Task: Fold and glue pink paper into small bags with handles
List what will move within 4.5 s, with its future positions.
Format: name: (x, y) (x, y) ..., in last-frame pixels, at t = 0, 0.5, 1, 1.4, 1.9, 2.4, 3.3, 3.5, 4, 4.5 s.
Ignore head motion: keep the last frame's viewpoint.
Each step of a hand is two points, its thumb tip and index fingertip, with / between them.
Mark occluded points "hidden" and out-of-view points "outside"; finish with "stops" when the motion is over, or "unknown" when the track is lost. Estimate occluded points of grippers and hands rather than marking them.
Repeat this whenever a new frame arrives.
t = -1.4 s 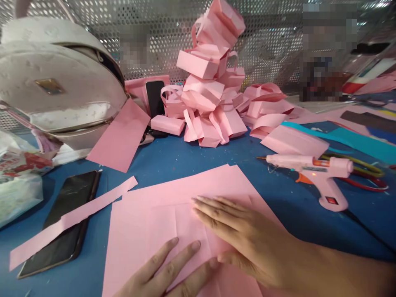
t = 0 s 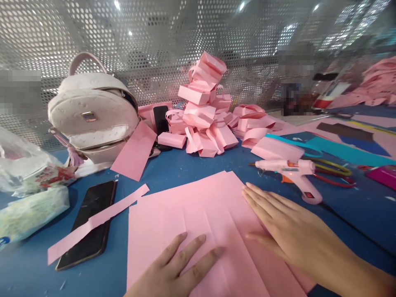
creased pink paper sheet: (215, 249) (217, 256) (213, 272) (206, 237) (214, 259) (201, 246) (206, 218) (205, 221) (203, 210) (201, 206)
left hand: outside/(216, 254) outside/(212, 275) (152, 246)/(175, 248) (152, 214)/(151, 197) (150, 217)/(162, 222) (140, 214)/(147, 191) (178, 265)/(182, 262) (181, 261)/(184, 263) (175, 239)/(180, 249) (170, 229)/(171, 244)
right hand: (247, 227)/(242, 193) outside/(239, 236) outside/(228, 248) (239, 201)/(246, 215) (250, 199)/(246, 211) (244, 195)/(235, 188) (234, 247)/(227, 250) (225, 241)/(228, 249) (218, 230)/(237, 236) (218, 220)/(235, 227)

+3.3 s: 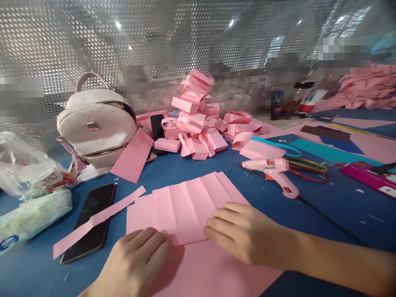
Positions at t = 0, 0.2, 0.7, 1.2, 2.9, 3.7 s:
creased pink paper sheet: (193, 210) (193, 213) (192, 205) (191, 202) (190, 207) (188, 208)
left hand: (168, 249)/(172, 247) (171, 246)/(174, 249) (167, 229)/(171, 239) (162, 222)/(163, 236) unknown
right hand: (216, 233)/(211, 237) (209, 229)/(213, 237) (205, 222)/(221, 226) (205, 214)/(221, 219) (209, 209)/(218, 220) (190, 220)/(200, 224)

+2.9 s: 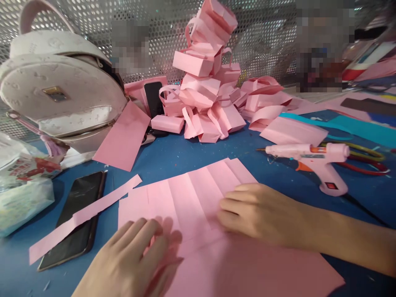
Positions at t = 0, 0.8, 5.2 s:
creased pink paper sheet: (198, 206) (195, 210) (201, 218)
right hand: (225, 213)/(236, 226) (198, 225)/(211, 229) (276, 225)/(248, 213)

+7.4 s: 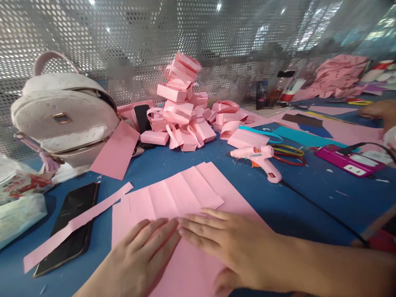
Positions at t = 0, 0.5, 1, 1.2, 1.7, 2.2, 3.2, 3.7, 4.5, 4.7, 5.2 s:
creased pink paper sheet: (173, 200) (174, 202) (171, 204) (172, 204) (175, 202) (174, 206) (173, 204) (174, 201) (174, 204) (173, 205) (162, 209)
right hand: (210, 282)/(181, 231) (230, 232)/(215, 203) (216, 205)/(214, 208) (214, 207)/(217, 212) (215, 212)/(219, 217) (210, 207)/(214, 217) (214, 210)/(211, 219) (207, 213)/(195, 215) (221, 210)/(220, 218) (210, 232)/(214, 232) (169, 264)/(173, 266)

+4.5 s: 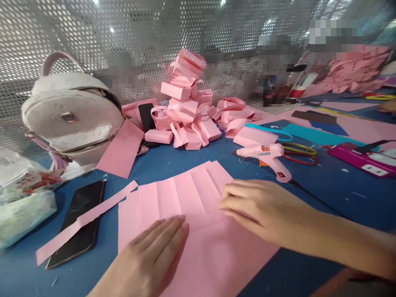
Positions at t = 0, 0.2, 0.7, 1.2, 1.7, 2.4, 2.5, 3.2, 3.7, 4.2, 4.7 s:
creased pink paper sheet: (179, 203) (178, 204) (168, 209) (177, 256) (172, 205) (169, 203) (166, 208) (167, 241) (197, 275) (180, 250) (182, 225)
left hand: (174, 252)/(188, 227) (155, 226)/(167, 219) (147, 211)/(160, 211) (155, 249)/(153, 251) (149, 242)/(165, 227) (100, 196)/(106, 173) (99, 196)/(105, 173) (112, 221)/(122, 195) (142, 221)/(147, 208) (146, 211)/(150, 209) (154, 199)/(156, 203)
right hand: (228, 210)/(227, 219) (216, 233)/(221, 233) (175, 264)/(179, 266) (114, 190)/(118, 171) (131, 134)/(152, 137) (198, 150)/(198, 141) (204, 158)/(203, 147) (188, 187)/(177, 182) (166, 222)/(168, 216) (169, 211)/(157, 212) (177, 203)/(166, 205)

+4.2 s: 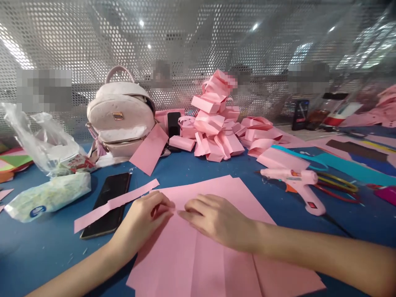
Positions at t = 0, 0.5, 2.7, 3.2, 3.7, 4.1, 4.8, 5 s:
creased pink paper sheet: (199, 256) (202, 232) (200, 233) (199, 246) (200, 249) (205, 250) (223, 266) (217, 262)
left hand: (169, 210)/(172, 209) (177, 201)/(178, 205) unknown
right hand: (191, 215)/(179, 214) (198, 210)/(187, 210) (190, 222)/(177, 208) (173, 220)/(162, 215) (181, 216)/(169, 210) (199, 208)/(189, 203) (232, 219)/(230, 212) (221, 213)/(213, 209)

